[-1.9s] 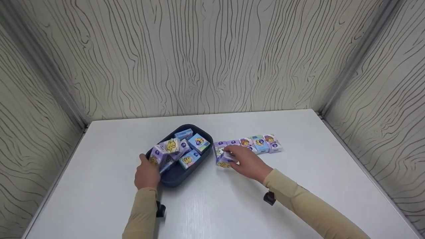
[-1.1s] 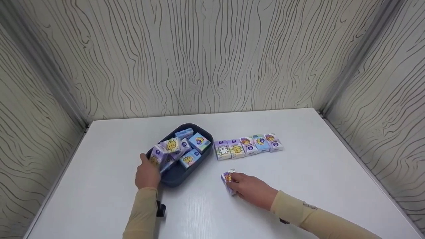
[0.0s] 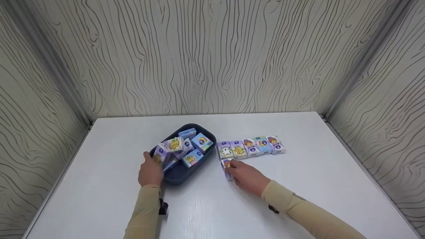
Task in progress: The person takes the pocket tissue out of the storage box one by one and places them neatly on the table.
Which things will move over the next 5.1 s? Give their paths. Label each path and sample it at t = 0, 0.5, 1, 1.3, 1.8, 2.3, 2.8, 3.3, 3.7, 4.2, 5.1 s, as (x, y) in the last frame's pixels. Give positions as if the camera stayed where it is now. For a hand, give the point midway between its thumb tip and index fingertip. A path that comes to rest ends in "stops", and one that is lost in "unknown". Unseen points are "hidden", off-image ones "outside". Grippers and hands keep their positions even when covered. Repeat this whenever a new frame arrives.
purple tissue pack with cartoon girl: (161, 154) (161, 154) (161, 154) (161, 154) (161, 154) (161, 152) (166, 157) (188, 152) (227, 147) (251, 165) (247, 173)
right hand: (234, 181) (206, 169) (177, 160) (173, 159) (172, 161) (167, 156) (173, 159) (195, 152) (234, 149) (258, 172) (254, 185)

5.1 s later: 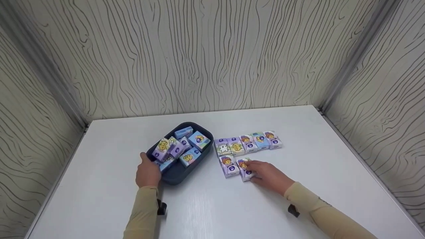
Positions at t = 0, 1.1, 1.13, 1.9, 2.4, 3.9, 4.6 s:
purple tissue pack with cartoon girl: (245, 169) (241, 163) stops
blue tissue pack with round logo: (199, 139) (199, 139) (199, 139) (199, 139) (196, 140) (203, 136) (254, 153)
right hand: (252, 180) (243, 175) (243, 175) (226, 163) (200, 151) (209, 145) (257, 161)

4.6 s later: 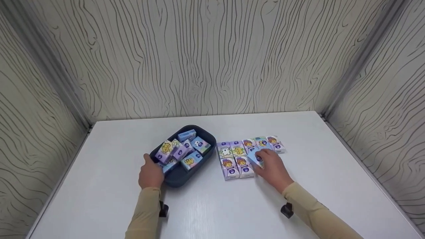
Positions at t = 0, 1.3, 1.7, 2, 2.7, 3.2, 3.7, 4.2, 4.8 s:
right hand: (259, 166) (254, 174) (254, 173) (251, 166) (199, 163) (194, 165) (192, 167) (191, 168) (194, 158)

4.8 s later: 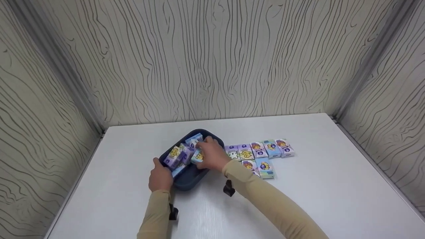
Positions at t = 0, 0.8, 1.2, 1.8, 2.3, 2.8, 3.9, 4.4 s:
blue tissue pack with yellow cartoon: (199, 157) (230, 162) (257, 161) (283, 166) (278, 164) stops
right hand: (202, 162) (230, 169) (257, 168) (284, 172) (281, 174) (280, 175) (209, 156) (198, 161)

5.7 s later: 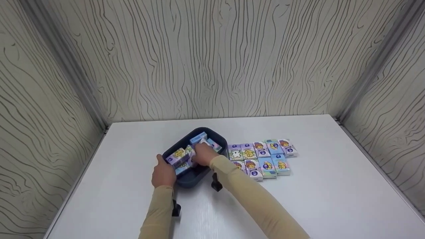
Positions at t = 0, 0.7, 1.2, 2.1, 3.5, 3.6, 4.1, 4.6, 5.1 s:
purple tissue pack with white cartoon: (191, 155) (219, 141) (278, 146) (296, 164) (291, 163) stops
right hand: (200, 162) (229, 142) (289, 150) (306, 170) (295, 158) (295, 157) (288, 154) (239, 145) (206, 152)

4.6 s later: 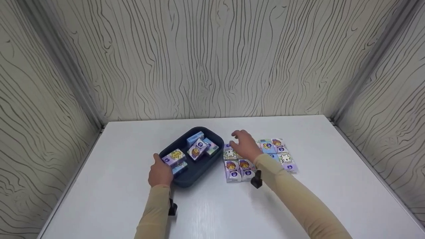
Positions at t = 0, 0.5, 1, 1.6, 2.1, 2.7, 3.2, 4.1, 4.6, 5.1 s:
purple tissue pack with cartoon girl: (197, 149) (195, 150) (192, 152) (192, 157) (194, 154) (220, 155) (245, 194) (241, 205) (236, 196) (236, 194)
right hand: (236, 144) (204, 151) (202, 154) (200, 160) (203, 159) (225, 162) (246, 198) (248, 215) (244, 206) (244, 206)

